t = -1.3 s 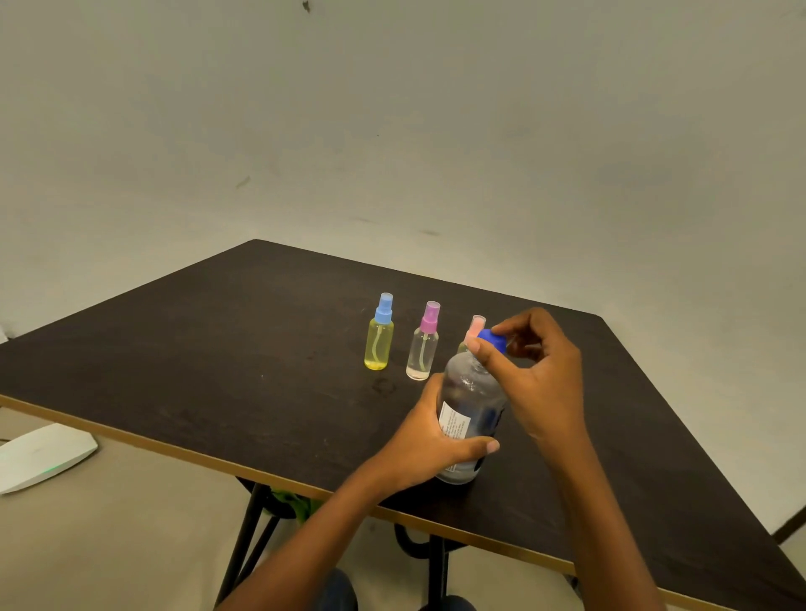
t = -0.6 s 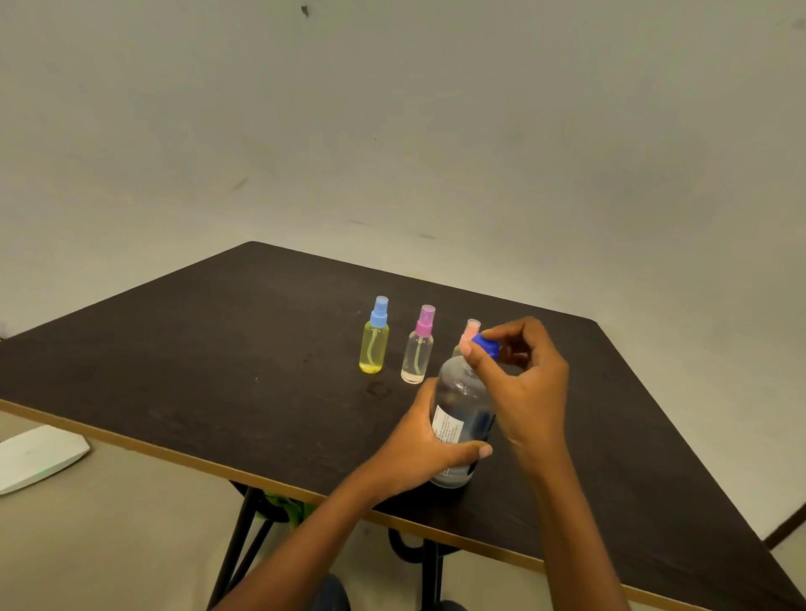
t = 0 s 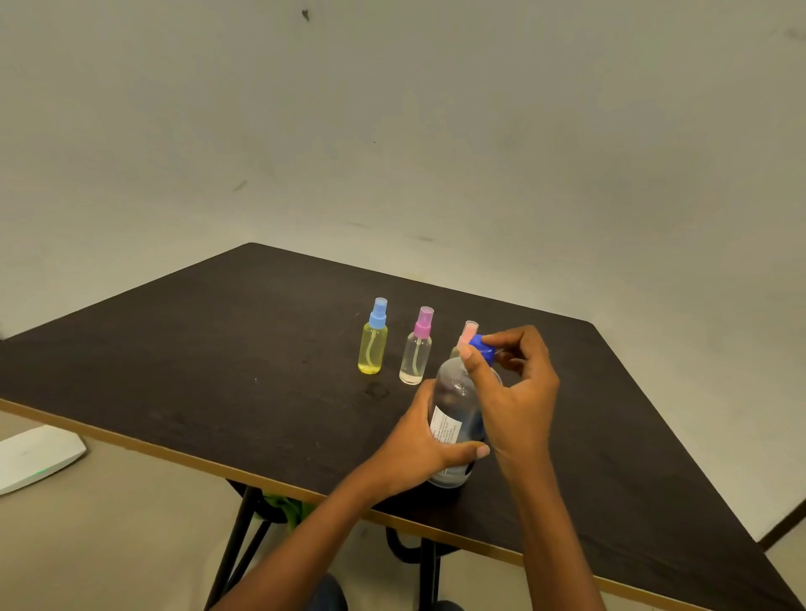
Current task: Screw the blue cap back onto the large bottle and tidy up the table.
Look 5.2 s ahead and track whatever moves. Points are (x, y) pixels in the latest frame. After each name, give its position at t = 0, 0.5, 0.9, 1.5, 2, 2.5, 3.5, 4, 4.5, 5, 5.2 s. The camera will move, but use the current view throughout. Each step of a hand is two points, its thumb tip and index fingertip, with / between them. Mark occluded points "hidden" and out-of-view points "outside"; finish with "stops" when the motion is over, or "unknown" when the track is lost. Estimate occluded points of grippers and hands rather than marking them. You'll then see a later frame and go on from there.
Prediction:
left hand: (485, 443)/(464, 373) (486, 443)/(463, 373) (484, 445)/(465, 379) (490, 441)/(466, 375) (490, 443)/(463, 376) (487, 441)/(463, 376) (487, 444)/(463, 377) (484, 446)/(463, 379) (483, 447)/(462, 381) (467, 470)/(446, 378) (419, 443)/(420, 363)
right hand: (464, 343)/(485, 340) (468, 348)/(488, 340) (470, 348)/(478, 344) (445, 337)/(476, 338) (426, 322)/(489, 344) (468, 348)/(473, 339) (473, 354)/(458, 338) (450, 346)/(481, 347) (450, 330)/(479, 338) (420, 413)/(478, 367) (418, 431)/(479, 379)

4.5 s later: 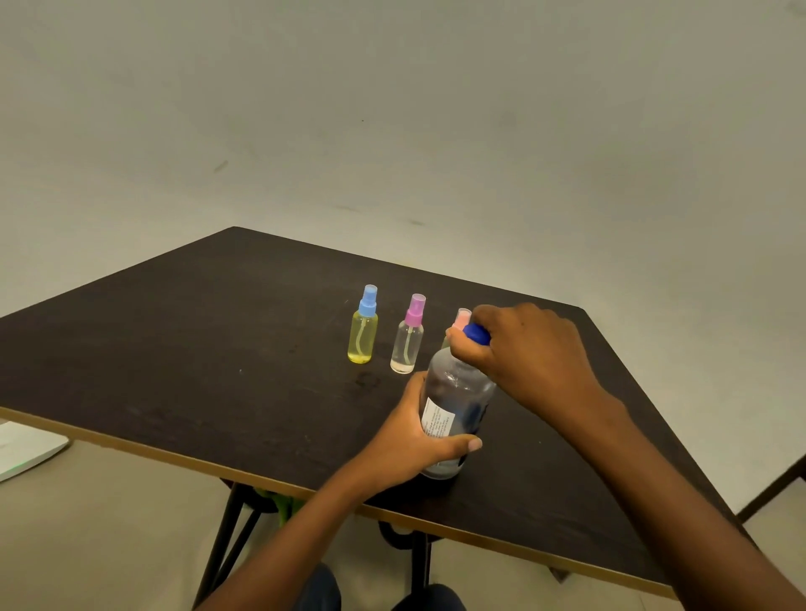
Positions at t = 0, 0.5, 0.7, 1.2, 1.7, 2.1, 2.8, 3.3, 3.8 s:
large clear plastic bottle: (453, 412) (455, 405) (452, 408) (524, 365) (526, 354) stops
blue screw cap: (477, 334) (475, 339) (475, 340) (556, 305) (550, 299) stops
left hand: (477, 439)/(455, 372) (461, 462)/(439, 368) (411, 435)/(412, 353) (375, 339)/(340, 295) (376, 345)/(353, 295) (373, 346)/(353, 298) (371, 345)/(347, 295) (368, 349)/(346, 295) (367, 352)/(345, 297)
right hand: (443, 320)/(473, 327) (412, 406)/(472, 358) (410, 423)/(473, 369) (489, 363)/(546, 344) (494, 350)/(547, 334) (508, 342)/(580, 330) (440, 363)/(467, 334) (394, 354)/(441, 322) (396, 354)/(421, 330)

